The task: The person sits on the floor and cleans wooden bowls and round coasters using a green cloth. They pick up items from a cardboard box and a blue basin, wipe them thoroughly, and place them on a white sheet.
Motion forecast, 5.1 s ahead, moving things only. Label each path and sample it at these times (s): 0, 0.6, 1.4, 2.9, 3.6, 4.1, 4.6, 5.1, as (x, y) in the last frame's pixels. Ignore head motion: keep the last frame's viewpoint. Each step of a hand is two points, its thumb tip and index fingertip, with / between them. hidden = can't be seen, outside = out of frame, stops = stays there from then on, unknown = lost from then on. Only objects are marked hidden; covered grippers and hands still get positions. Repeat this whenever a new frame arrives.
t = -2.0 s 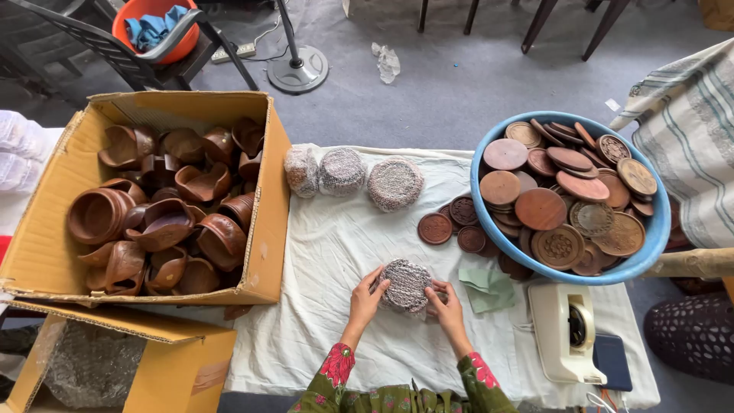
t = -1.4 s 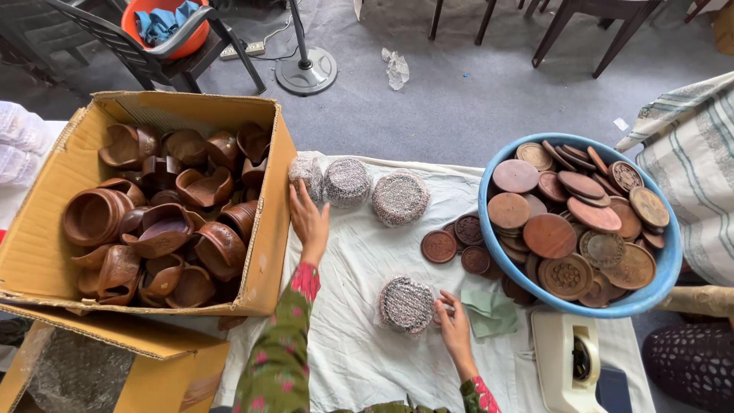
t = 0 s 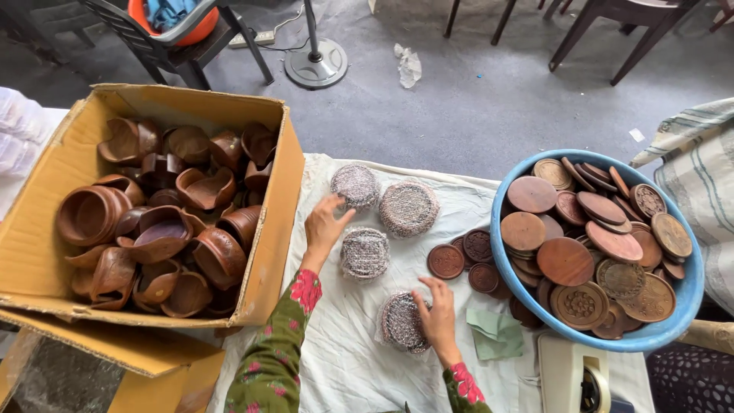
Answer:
small bubble-wrapped bundle: (365, 254) (365, 254) (365, 254) (365, 254) (370, 254) (416, 225) (443, 194) (434, 192)
pale bubble-wrapped round bundle: (354, 186) (358, 187) (329, 170) stops
large bubble-wrapped round bundle: (408, 209) (408, 209) (408, 209) (384, 186) stops
left hand: (357, 216)/(344, 207) (369, 207)/(361, 165) (354, 178)/(330, 150) (412, 199)/(375, 172) (390, 285)/(361, 227) (426, 251)/(414, 207) (457, 215)/(441, 176) (446, 216)/(438, 180)
right hand: (414, 293)/(422, 278) (410, 299)/(419, 286) (413, 299)/(422, 287) stops

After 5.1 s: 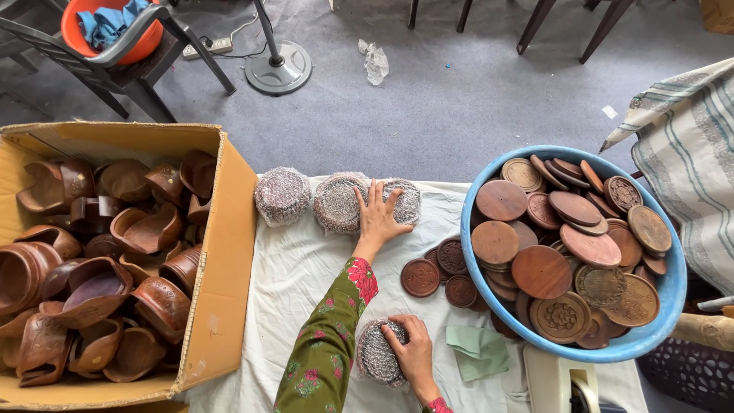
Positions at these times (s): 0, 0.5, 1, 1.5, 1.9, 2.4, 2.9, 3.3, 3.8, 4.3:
dark bubble-wrapped round bundle: (382, 351) (382, 351) (382, 351) (382, 351) (382, 351) (382, 351) (382, 351) (377, 354) (380, 345) (436, 238)
left hand: (412, 228)/(400, 192) (416, 237)/(403, 206) (479, 253)/(465, 225) (495, 283)/(469, 245) (468, 369)/(466, 314) (471, 371)/(470, 317) (420, 372)/(417, 320) (356, 344)/(339, 321) (354, 332)/(355, 314) (367, 318)/(356, 298)
right hand: (386, 329)/(392, 319) (488, 325)/(503, 319) (534, 321)/(561, 338) (581, 330)/(605, 344) (598, 334)/(624, 333) (622, 335)/(642, 332) (610, 332)/(645, 342) (435, 349)/(447, 339) (403, 364)/(416, 344) (442, 257)/(445, 254)

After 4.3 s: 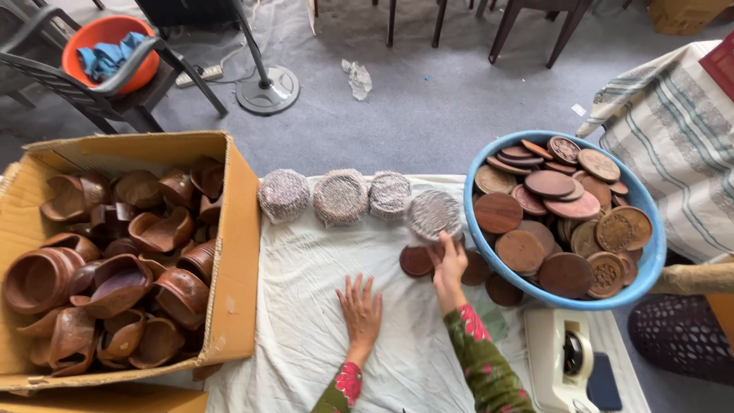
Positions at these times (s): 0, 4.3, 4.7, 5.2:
left hand: (378, 292)/(367, 275) outside (403, 403)/(405, 383) (389, 376)/(393, 366)
right hand: (442, 232)/(444, 231) (430, 343)/(425, 334) (432, 336)/(433, 317) (439, 322)/(449, 294)

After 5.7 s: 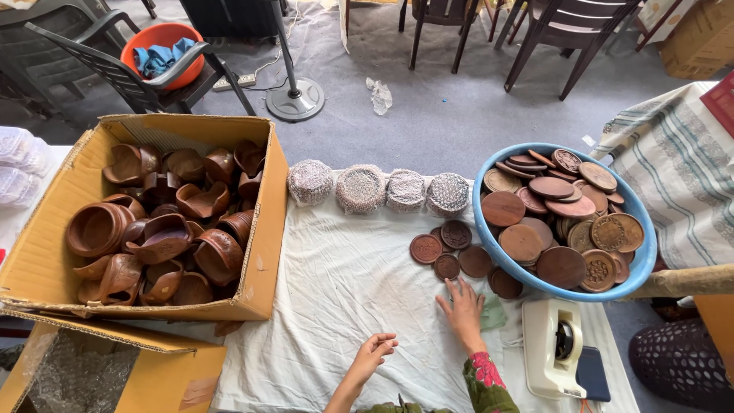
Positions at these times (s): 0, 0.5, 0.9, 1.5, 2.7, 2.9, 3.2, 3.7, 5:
small dark wooden coaster: (446, 267) (427, 279) (396, 294) (396, 295) hidden hidden hidden (469, 282) (469, 282)
wooden bowl-shaped coaster holder: (218, 256) (218, 256) (218, 256) (220, 253) (380, 297) (388, 303) (387, 302) (381, 324) (403, 310)
green cloth: (491, 312) (491, 312) (491, 312) (491, 312) (491, 312) (477, 302) (473, 306) (449, 291) (449, 265)
left hand: (389, 343)/(395, 337) (382, 340)/(388, 336) (379, 339)/(386, 334) (206, 237)/(204, 239) (385, 332)/(376, 321) (379, 334)/(382, 319) (360, 321)/(353, 306) (362, 317)/(357, 303) (367, 316)/(369, 310)
right hand: (439, 298)/(449, 276) (420, 287)/(425, 268) (392, 310)/(397, 285) (390, 329)/(402, 295) (454, 306)/(466, 287) (467, 312)/(478, 295) (478, 302)/(479, 296) (410, 290)/(410, 276) (451, 286)/(453, 271)

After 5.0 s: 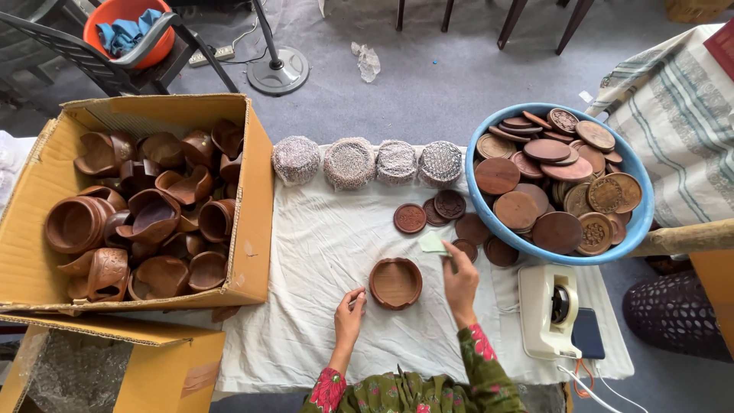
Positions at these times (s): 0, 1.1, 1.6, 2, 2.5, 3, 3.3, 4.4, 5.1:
green cloth: (435, 243) (386, 283) (388, 283) (390, 290) (387, 284) (384, 279) (382, 278) (405, 268) (384, 260)
left hand: (362, 293)/(364, 287) (476, 410)/(481, 375) unknown
right hand: (444, 259)/(445, 244) (396, 281)/(390, 270) (399, 282)/(391, 270) (398, 287)/(388, 279) (374, 286)/(368, 281) (387, 284)/(389, 279) (391, 273)/(383, 263) (399, 282)/(399, 279) (376, 266)/(383, 252)

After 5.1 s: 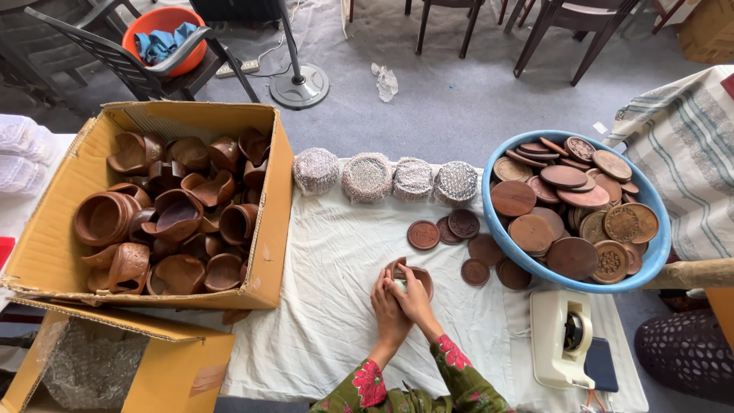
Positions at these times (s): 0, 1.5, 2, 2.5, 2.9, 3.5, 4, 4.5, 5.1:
wooden bowl-shaped coaster holder: (408, 287) (404, 291) (401, 297) (401, 295) (406, 294) (411, 299) (410, 308) (412, 309) (406, 310)
green cloth: (400, 273) (388, 269) (401, 272) (412, 283) (396, 283) (403, 268) (414, 286) (436, 304) (412, 301)
left hand: (412, 296)/(386, 271) (399, 309)/(376, 277) (410, 322)/(376, 277) (411, 325)/(376, 279) (397, 311)/(381, 286) (415, 328)/(383, 280) (410, 333)/(388, 293) (411, 333)/(390, 297) (408, 297)/(398, 305)
right hand: (392, 279)/(399, 266) (378, 299)/(379, 275) (395, 287)/(400, 267) (405, 293)/(410, 269) (375, 296)/(378, 270) (387, 275)/(388, 265) (413, 271)/(413, 284) (439, 279)/(423, 284) (410, 281)/(415, 303)

